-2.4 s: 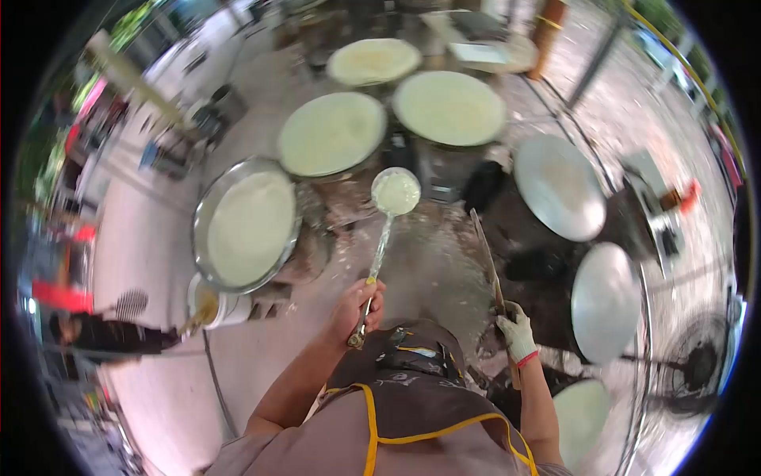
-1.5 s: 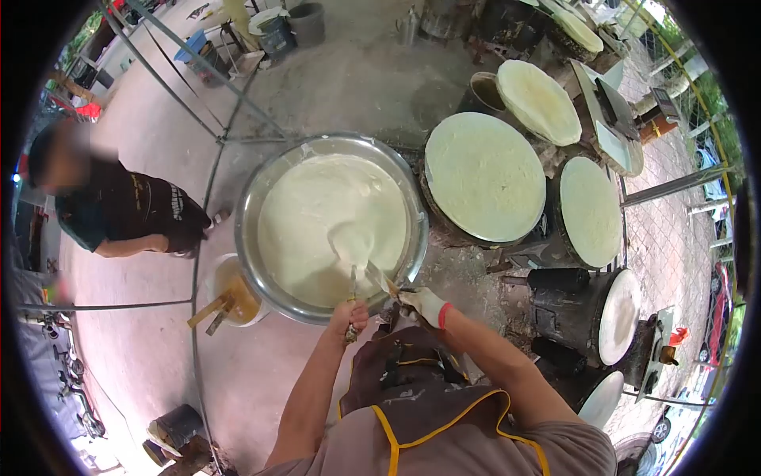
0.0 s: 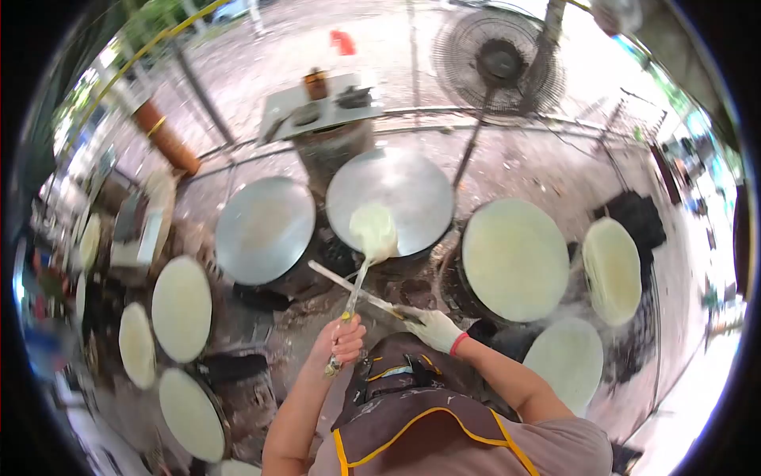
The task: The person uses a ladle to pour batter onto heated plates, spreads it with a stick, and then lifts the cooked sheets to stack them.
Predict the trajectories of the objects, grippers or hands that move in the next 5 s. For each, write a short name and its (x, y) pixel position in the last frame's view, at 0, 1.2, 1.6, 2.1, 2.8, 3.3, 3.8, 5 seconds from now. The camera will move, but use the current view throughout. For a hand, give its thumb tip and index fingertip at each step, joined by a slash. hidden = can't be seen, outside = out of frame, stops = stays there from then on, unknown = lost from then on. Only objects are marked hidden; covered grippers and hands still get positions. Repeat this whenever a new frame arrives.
long-handled metal ladle: (360, 277) (378, 166) (361, 161) (339, 174) (309, 183) (297, 199) (333, 251) (309, 236)
flat wooden spreading stick: (383, 305) (417, 214) (410, 221) (392, 195) (387, 194) (407, 174) (420, 188) (371, 259)
left hand: (351, 324)/(346, 329) (354, 186)/(354, 184) (337, 187)/(337, 177) (299, 204)/(309, 187) (291, 229)/(292, 216) (303, 236)/(303, 233) (329, 302)/(323, 291) (293, 291)/(294, 280)
right hand: (410, 323)/(403, 307) (412, 216)/(415, 218) (404, 216)/(409, 214) (397, 201)/(393, 205) (397, 201)/(395, 202) (404, 186)/(402, 192) (420, 195)/(416, 197) (371, 272)/(371, 272)

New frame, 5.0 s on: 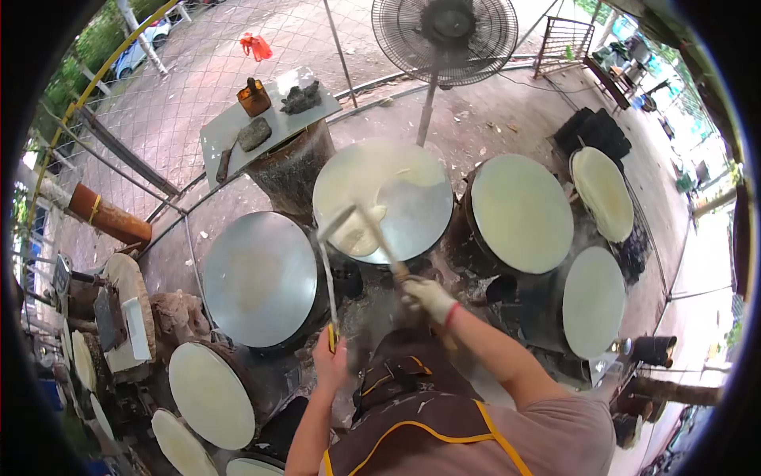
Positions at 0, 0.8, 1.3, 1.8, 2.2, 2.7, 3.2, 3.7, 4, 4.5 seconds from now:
long-handled metal ladle: (328, 274) (244, 363) (291, 357) (385, 308) (390, 301) (377, 300) (406, 292) (390, 257) (401, 235) (382, 264)
flat wooden spreading stick: (397, 268) (369, 280) (413, 283) (448, 234) (460, 208) (448, 224) (452, 210) (455, 228) (429, 247) (437, 251)
left hand: (341, 341)/(334, 328) (277, 404)/(274, 395) (320, 398)/(317, 389) (410, 363)/(410, 352) (414, 355)/(411, 344) (389, 348)/(389, 341) (411, 333)/(416, 330) (409, 289)/(407, 294) (415, 260)/(415, 269) (389, 300)/(394, 298)
right hand: (405, 282)/(401, 280) (361, 287)/(365, 287) (413, 297)/(413, 295) (455, 251)/(456, 253) (464, 216)/(464, 214) (453, 232)/(450, 225) (453, 217)/(447, 213) (465, 236)/(458, 235) (443, 259)/(435, 257) (446, 260)/(438, 249)

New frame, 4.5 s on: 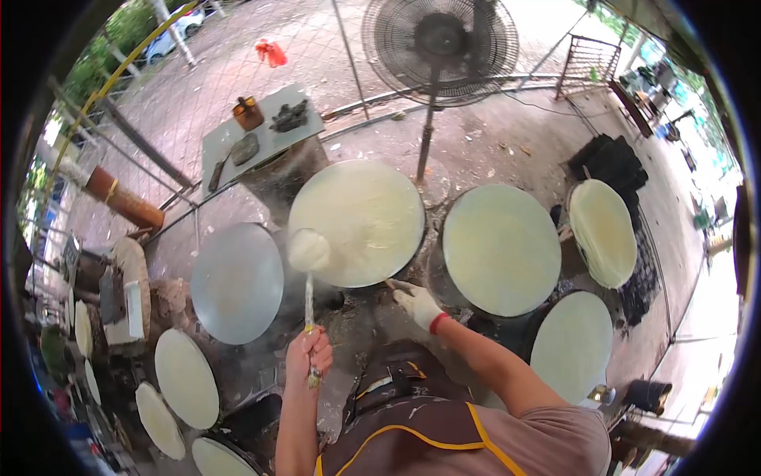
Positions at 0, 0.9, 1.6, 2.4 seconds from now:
long-handled metal ladle: (309, 295) (213, 263) (192, 279) (187, 325)
flat wooden spreading stick: (390, 283) (257, 283) (232, 282) (236, 273)
left hand: (311, 329)/(316, 328) (216, 298)/(214, 293) (196, 319)/(190, 303) (193, 364)/(183, 345)
right hand: (396, 294)/(392, 282) (258, 294)/(264, 288) (235, 289)/(241, 282) (233, 284)/(240, 279)

